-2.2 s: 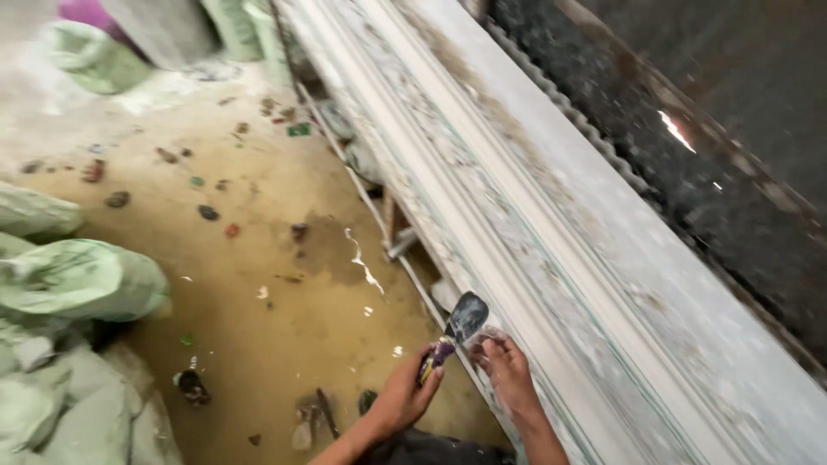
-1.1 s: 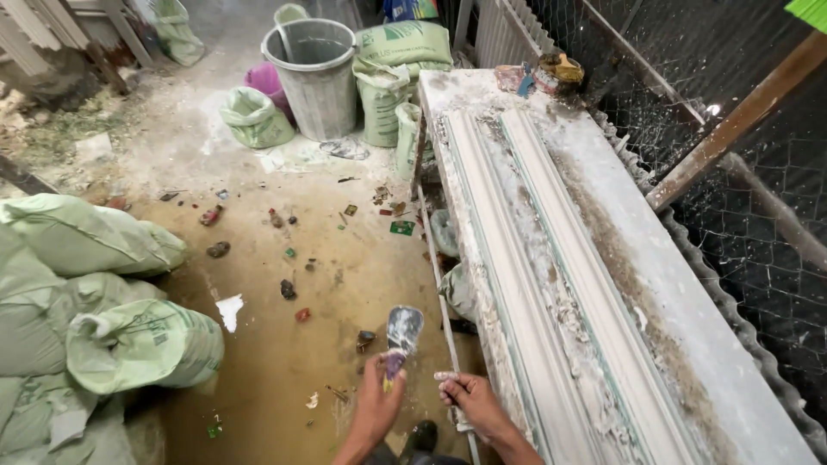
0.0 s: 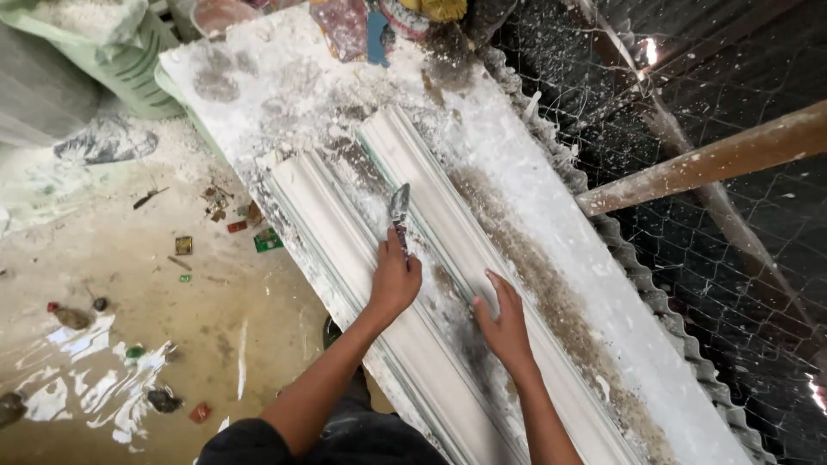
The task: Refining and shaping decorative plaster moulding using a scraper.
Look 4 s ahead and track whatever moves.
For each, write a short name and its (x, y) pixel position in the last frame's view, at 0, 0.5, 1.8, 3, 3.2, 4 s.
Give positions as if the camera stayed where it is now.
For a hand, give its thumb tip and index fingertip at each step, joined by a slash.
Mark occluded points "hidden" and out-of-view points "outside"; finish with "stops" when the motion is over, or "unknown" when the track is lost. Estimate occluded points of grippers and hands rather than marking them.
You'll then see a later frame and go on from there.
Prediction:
metal scraper with purple and yellow handle: (399, 220) (413, 204) (384, 146) (376, 164) (380, 145) (390, 140)
left hand: (412, 257)/(389, 228) (437, 233)/(411, 209) (402, 170)/(377, 146) (363, 175)/(367, 157) (364, 144)/(379, 137) (368, 134)/(381, 139)
right hand: (474, 301)/(486, 273) (452, 264)/(479, 236) (461, 265)/(483, 237) (487, 344)/(496, 352) (474, 333)/(499, 343) (465, 315)/(491, 332)

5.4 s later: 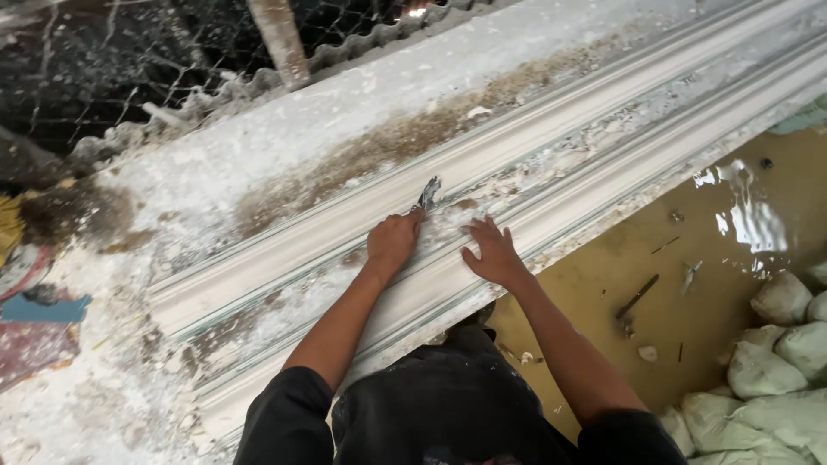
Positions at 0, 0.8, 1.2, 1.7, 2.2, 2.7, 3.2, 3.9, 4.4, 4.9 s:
metal scraper with purple and yellow handle: (423, 204) (491, 186) (513, 182) (578, 152) (590, 152) (653, 122) (708, 95) (772, 73) (796, 53) (823, 39)
left hand: (418, 220)/(422, 218) (488, 203)/(484, 196) (513, 204)/(510, 190) (574, 167)/(577, 164) (584, 170)/(584, 165) (649, 138)/(647, 131) (705, 111)/(703, 105) (767, 90)/(761, 84) (799, 65)/(791, 63) (826, 53)/(818, 47)
right hand: (463, 252)/(464, 230) (609, 214)/(606, 195) (599, 206)/(596, 188) (602, 197)/(603, 182) (640, 180)/(638, 168) (697, 155)/(694, 141) (715, 146)/(707, 129) (774, 120)/(767, 110) (824, 83)/(818, 72) outside/(824, 65)

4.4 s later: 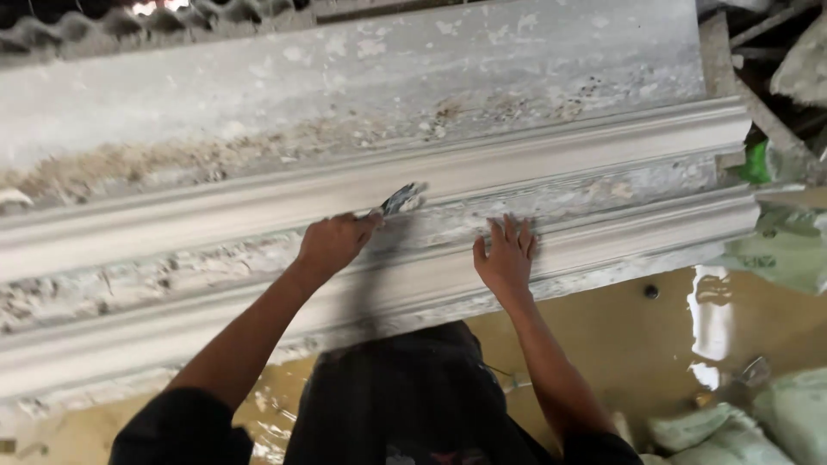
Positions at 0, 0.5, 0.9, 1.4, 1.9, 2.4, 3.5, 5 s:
metal scraper with purple and yellow handle: (385, 208) (454, 192) (475, 193) (604, 200) (701, 189) (784, 170) (722, 81) outside
left hand: (370, 228)/(377, 219) (444, 214)/(449, 200) (464, 213)/(467, 208) (589, 218)/(591, 207) (685, 212)/(690, 199) (774, 189)/(771, 184) (703, 104)/(696, 102) outside
right hand: (481, 241)/(492, 221) (516, 226)/(522, 210) (530, 229)/(536, 212) (613, 251)/(611, 235) (741, 233)/(746, 219) (756, 233)/(764, 216) (771, 226)/(774, 211) (468, 445)/(480, 424)

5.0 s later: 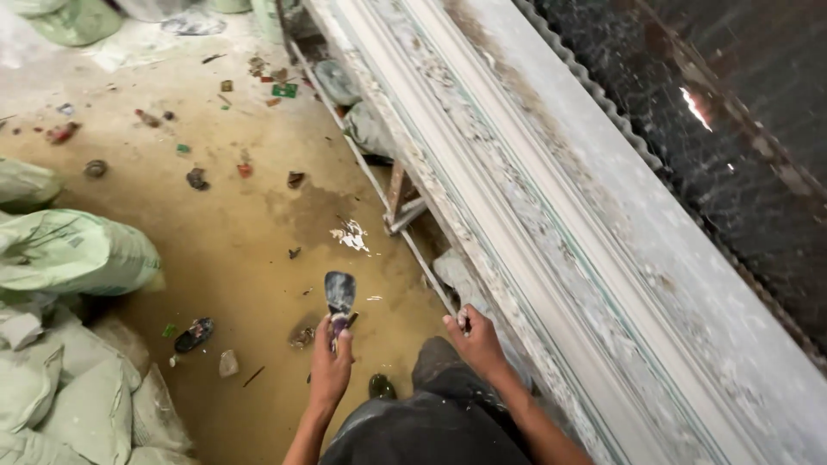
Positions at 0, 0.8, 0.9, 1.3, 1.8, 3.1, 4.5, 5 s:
metal scraper with purple and yellow handle: (339, 311) (343, 157) (336, 115) (341, 89) outside outside outside outside
left hand: (350, 333)/(335, 314) (344, 173)/(333, 165) (342, 135)/(329, 121) (343, 99)/(336, 96) outside outside outside outside
right hand: (448, 319)/(463, 329) (402, 175)/(402, 176) (399, 151)/(399, 153) (384, 76)/(383, 78) (369, 33)/(368, 38) outside outside outside

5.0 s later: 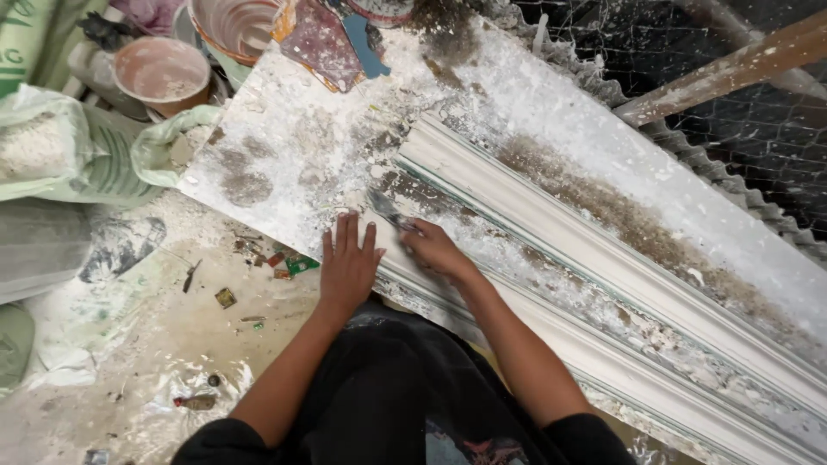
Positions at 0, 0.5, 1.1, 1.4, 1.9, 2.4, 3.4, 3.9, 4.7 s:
metal scraper with purple and yellow handle: (394, 216) (389, 211) (376, 211) (407, 192) (407, 189) (425, 203) (453, 233) (507, 264) (468, 231)
left hand: (383, 250)/(370, 223) (384, 249)/(368, 219) (379, 241)/(373, 222) (398, 219)/(399, 210) (397, 192)/(398, 183) (407, 201)/(424, 198) (420, 221)/(458, 228) (488, 256)/(504, 256) (466, 234)/(459, 222)
right hand: (402, 235)/(399, 232) (402, 228)/(401, 232) (383, 234)/(385, 226) (427, 268)/(437, 242) (551, 328)/(597, 346) (544, 319)/(592, 340) (545, 322)/(593, 344) (557, 339)/(595, 342) (593, 356)/(640, 365)

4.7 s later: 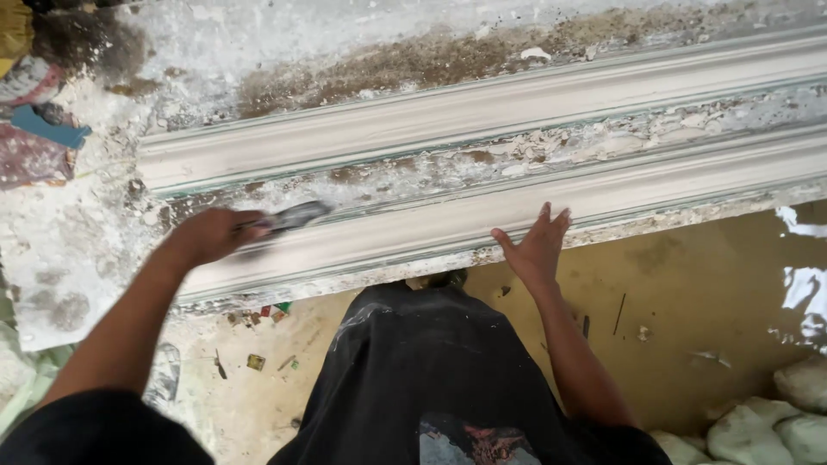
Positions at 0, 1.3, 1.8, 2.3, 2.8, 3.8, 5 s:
metal scraper with purple and yellow handle: (275, 222) (369, 219) (361, 234) (417, 225) (588, 193) (597, 183) (547, 203)
left hand: (264, 232)/(268, 218) (356, 229)/(367, 215) (328, 244)/(349, 229) (391, 234)/(398, 225) (570, 212)/(566, 207) (591, 197)/(575, 191) (528, 214)/(541, 198)
right hand: (491, 233)/(550, 205) (491, 244)/(550, 218) (492, 246)/(551, 218) (491, 245)/(550, 218) (509, 250)/(562, 219) (640, 219)/(704, 194) (644, 233)/(709, 210)

